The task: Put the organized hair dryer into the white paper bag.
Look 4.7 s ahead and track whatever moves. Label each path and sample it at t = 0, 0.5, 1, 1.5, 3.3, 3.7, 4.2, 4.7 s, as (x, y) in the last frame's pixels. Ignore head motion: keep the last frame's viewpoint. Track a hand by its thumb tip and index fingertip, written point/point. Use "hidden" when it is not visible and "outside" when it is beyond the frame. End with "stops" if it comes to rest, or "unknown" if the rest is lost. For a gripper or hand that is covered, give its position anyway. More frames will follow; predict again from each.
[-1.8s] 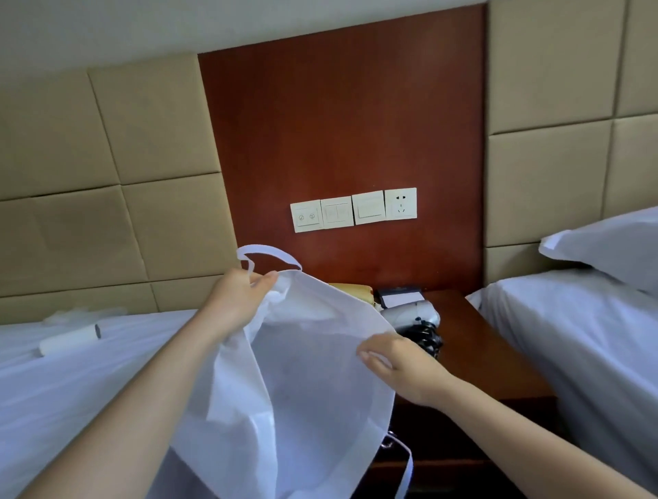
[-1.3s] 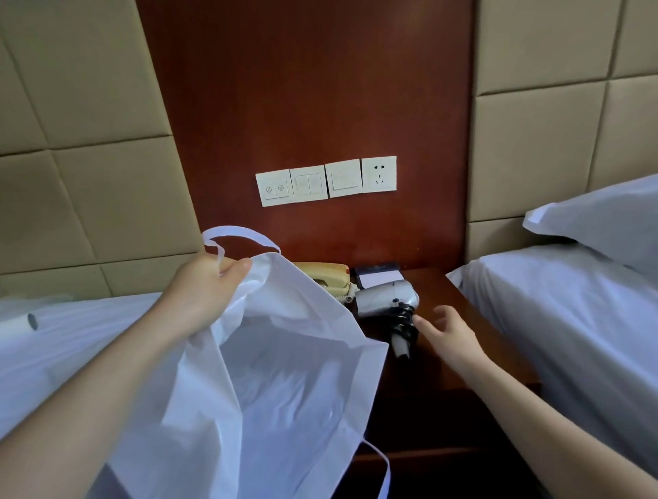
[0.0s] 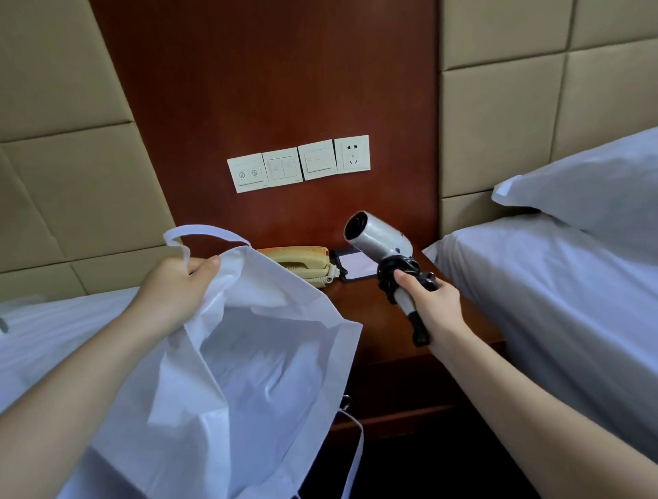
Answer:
silver hair dryer with wrapped black cord: (393, 263) (339, 305) (304, 345) (308, 359) (266, 311) hidden hidden hidden
white paper bag with gold logo: (226, 381) (225, 392) (225, 391) (251, 392) (262, 376) (258, 456) (269, 475) (279, 428)
left hand: (214, 257)/(188, 278) (222, 260)/(200, 281) (228, 253)/(216, 258) (277, 258)/(256, 276) (216, 237)/(217, 269) (233, 282)/(208, 318) outside/(341, 432) outside
right hand: (396, 272)/(400, 278) (376, 315)/(358, 314) (356, 347)/(327, 324) (317, 346)/(323, 356) (231, 329)/(234, 348) (291, 375)/(287, 400) (407, 412)/(385, 442) (425, 406)/(409, 403)

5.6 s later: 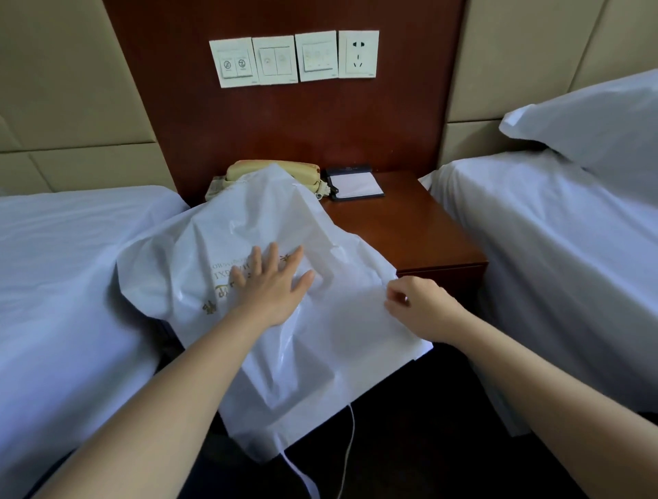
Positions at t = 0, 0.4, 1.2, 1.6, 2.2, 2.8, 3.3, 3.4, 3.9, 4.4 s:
white paper bag with gold logo: (283, 298) (288, 296) (277, 297) (276, 298) (274, 308) (264, 316) (267, 313) (263, 303) (242, 235) (235, 220)
left hand: (308, 270)/(300, 243) (304, 257)/(291, 226) (210, 358)/(168, 378) (239, 367)/(233, 363) (220, 391)/(233, 392) (158, 389)/(163, 368) (129, 373)/(143, 357) (123, 349)/(136, 329) (42, 222)/(118, 223) (115, 252)/(133, 243)
right hand: (389, 303)/(395, 313) (423, 255)/(430, 261) (391, 296)/(402, 295) (391, 295)/(401, 306) (400, 299)/(401, 311) (402, 293)/(414, 311) (428, 286)/(414, 258) (427, 270)/(410, 251) (389, 170)/(379, 169) (324, 165)/(316, 167)

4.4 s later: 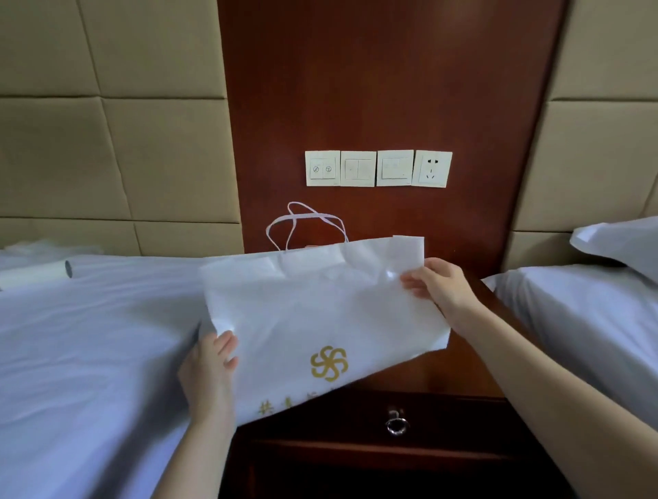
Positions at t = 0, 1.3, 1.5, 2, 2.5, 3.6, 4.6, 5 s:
white paper bag with gold logo: (324, 321) (307, 340) (303, 328) (303, 343) (295, 343) (369, 363) (370, 332) (370, 325)
left hand: (209, 340)/(226, 332) (207, 328)/(211, 326) (199, 318)/(202, 313) (188, 344)/(176, 334) (297, 309)/(287, 298) (372, 334)/(349, 315) (368, 312)/(344, 290) (364, 310)/(343, 285)
right hand: (414, 276)/(405, 276) (391, 270)/(389, 271) (387, 260)/(384, 262) (385, 291)/(385, 287) (309, 295)/(310, 289) (388, 327)/(396, 308) (403, 301)/(399, 299) (402, 300)/(397, 292)

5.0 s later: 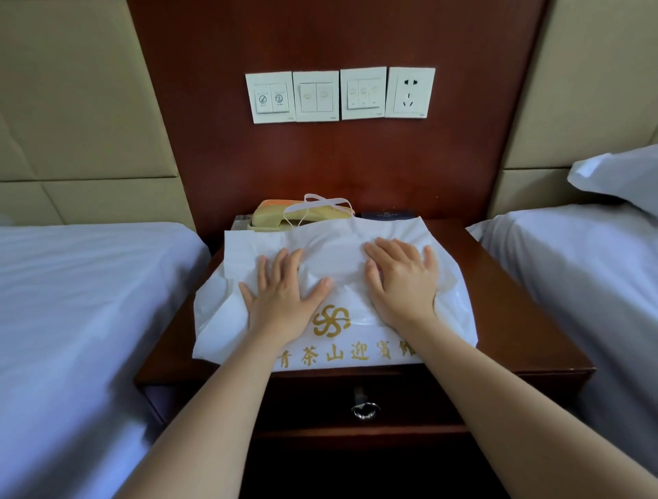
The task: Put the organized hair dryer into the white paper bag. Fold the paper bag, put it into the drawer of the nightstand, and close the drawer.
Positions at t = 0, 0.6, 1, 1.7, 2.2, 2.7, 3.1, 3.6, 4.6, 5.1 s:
white paper bag with gold logo: (334, 293) (331, 291) (331, 291) (331, 291) (331, 291) (331, 291) (331, 291) (331, 291) (326, 291) (340, 392)
wooden drawer with ring pull: (364, 404) (364, 404) (364, 404) (362, 402) (368, 450) outside outside outside stops
left hand: (325, 277)/(301, 247) (347, 386)/(344, 346) (331, 453)/(324, 383) (324, 451)/(314, 383) (321, 472)/(315, 415) outside outside (289, 340)/(284, 361) (242, 278)/(232, 293) (138, 336)/(150, 361)
right hand: (370, 261)/(366, 252) (394, 349)/(383, 328) (403, 425)/(403, 402) (361, 401)/(353, 430) (370, 476)/outside outside outside (417, 338)/(417, 351) (407, 263)/(414, 278) (532, 305)/(515, 336)

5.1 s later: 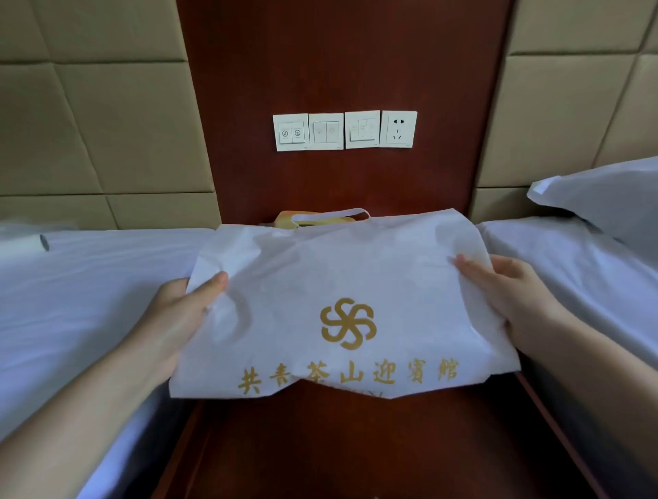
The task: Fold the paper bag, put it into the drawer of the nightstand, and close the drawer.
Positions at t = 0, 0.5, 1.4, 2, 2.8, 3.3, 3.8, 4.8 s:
white paper bag with gold logo: (344, 309) (396, 431) (376, 409) (371, 400) (378, 430) (379, 434) (372, 416) (366, 340)
left hand: (227, 274)/(234, 288) (272, 381)/(275, 397) (278, 389)/(251, 368) (378, 375)/(371, 331) (377, 369)/(363, 339) (380, 362)/(374, 378) (326, 340)/(320, 366) (381, 468)/(371, 374)
right hand: (452, 254)/(444, 272) (512, 373)/(503, 394) (469, 354)/(474, 333) (395, 356)/(385, 318) (390, 358)/(382, 344) (403, 353)/(399, 359) (388, 375)/(382, 356) (407, 463)/(381, 380)

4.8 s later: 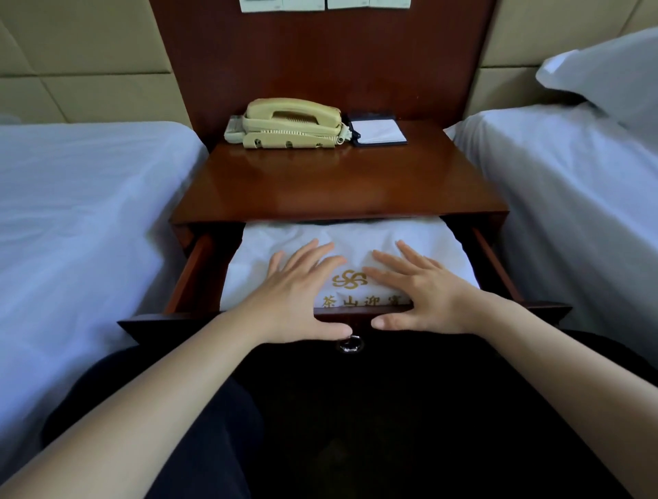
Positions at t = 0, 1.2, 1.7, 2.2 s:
wooden drawer with ring pull: (350, 317) (343, 257) (343, 252) (341, 240)
left hand: (353, 334)/(349, 259) (348, 250)/(332, 244) (338, 248)/(317, 211) (334, 236)/(320, 209)
right hand: (377, 327)/(359, 265) (360, 247)/(373, 242) (369, 241)/(386, 194) (364, 221)/(384, 198)

